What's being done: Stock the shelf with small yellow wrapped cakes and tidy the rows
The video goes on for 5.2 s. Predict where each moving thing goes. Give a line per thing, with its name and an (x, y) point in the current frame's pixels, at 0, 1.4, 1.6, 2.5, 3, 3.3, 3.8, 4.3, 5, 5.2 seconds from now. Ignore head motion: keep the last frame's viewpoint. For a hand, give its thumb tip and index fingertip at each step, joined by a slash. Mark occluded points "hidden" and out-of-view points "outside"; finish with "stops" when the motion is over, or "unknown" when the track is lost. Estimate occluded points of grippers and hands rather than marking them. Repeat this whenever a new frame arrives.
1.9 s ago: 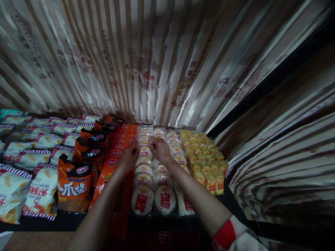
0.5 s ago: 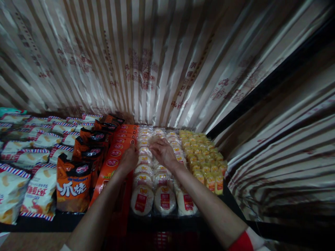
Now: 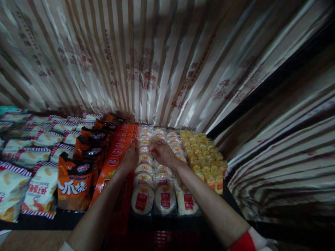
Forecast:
left hand: (137, 151)/(138, 151) (137, 150)/(139, 150) (137, 150)/(139, 150) (138, 161)/(140, 161) (139, 161)/(138, 161) (137, 158)/(138, 160) stops
right hand: (151, 152)/(150, 153) (152, 149)/(150, 151) (152, 149)/(150, 151) (152, 149)/(150, 150) (152, 150)/(150, 151) (152, 151)/(150, 150) (152, 158)/(151, 158) (153, 160)/(153, 162) (154, 157)/(153, 157) (154, 157)/(153, 158)

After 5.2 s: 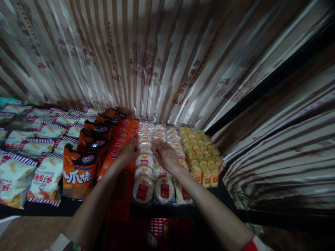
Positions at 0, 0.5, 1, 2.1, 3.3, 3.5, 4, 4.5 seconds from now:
left hand: (139, 151)/(138, 152) (139, 150)/(138, 151) (138, 150)/(138, 151) (136, 152)/(136, 152) (140, 159)/(138, 161) stops
right hand: (155, 151)/(154, 152) (157, 156)/(154, 156) (152, 162)/(154, 164) (150, 164)/(150, 166) (151, 161)/(151, 159) (152, 162)/(152, 161) (153, 175)/(150, 175) (154, 177)/(153, 177)

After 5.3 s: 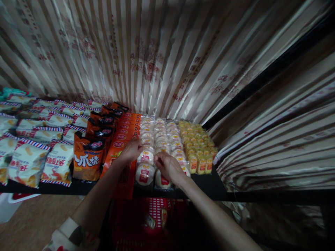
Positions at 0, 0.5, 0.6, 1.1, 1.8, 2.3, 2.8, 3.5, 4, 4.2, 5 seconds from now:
left hand: (142, 147)/(142, 150) (142, 148)/(141, 149) (142, 148)/(142, 149) (147, 156)/(145, 151) (146, 155)/(145, 152) (157, 128)/(158, 130) (158, 116)/(159, 119) (157, 117)/(158, 119) (158, 117)/(159, 119) (159, 116)/(160, 118) (158, 120)/(159, 122)
right hand: (158, 161)/(156, 163) (157, 158)/(155, 161) (157, 157)/(155, 161) (157, 157)/(155, 160) (158, 157)/(156, 159) (169, 130)/(165, 130) (167, 118)/(163, 117) unknown

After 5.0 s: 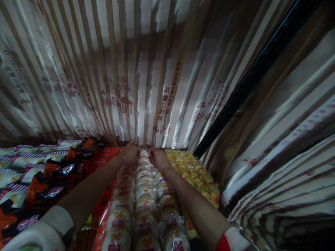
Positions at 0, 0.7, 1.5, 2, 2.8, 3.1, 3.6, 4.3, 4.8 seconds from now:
right hand: (151, 154)/(149, 155) (151, 152)/(149, 153) (151, 153)/(149, 152) (148, 159)/(147, 160) (150, 158)/(147, 160) (149, 158)/(147, 159) (149, 156)/(147, 158) (147, 164)/(146, 166) (147, 165)/(145, 168)

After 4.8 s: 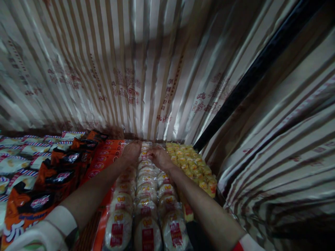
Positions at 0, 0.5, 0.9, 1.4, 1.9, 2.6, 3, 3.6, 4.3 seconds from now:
left hand: (138, 148)/(140, 147) (139, 148)/(140, 148) (140, 153)/(140, 155) (139, 153)/(140, 155) (139, 153)/(140, 155) (138, 154)/(140, 155) (139, 154)/(140, 155) (138, 156)/(140, 157) (140, 159)/(139, 159)
right hand: (148, 156)/(146, 159) (148, 154)/(146, 155) (148, 153)/(147, 155) (152, 153)/(149, 154) (153, 159)/(151, 160) (150, 164)/(149, 165) (151, 162)/(149, 164) (152, 160)/(149, 163) (153, 160)/(150, 161)

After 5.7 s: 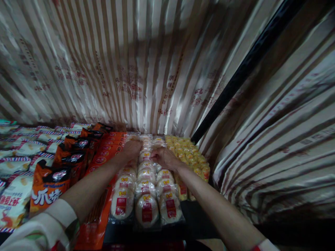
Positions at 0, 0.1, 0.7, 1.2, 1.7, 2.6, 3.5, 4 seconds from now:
left hand: (139, 148)/(140, 148) (139, 148)/(140, 148) (141, 148)/(141, 149) (141, 148)/(141, 149) (142, 153)/(144, 154) stops
right hand: (153, 159)/(152, 160) (153, 159)/(152, 160) (154, 156)/(152, 157) (154, 153)/(152, 155) (154, 153)/(152, 154) (156, 156)/(152, 157) (152, 166)/(150, 166) (153, 163)/(151, 165)

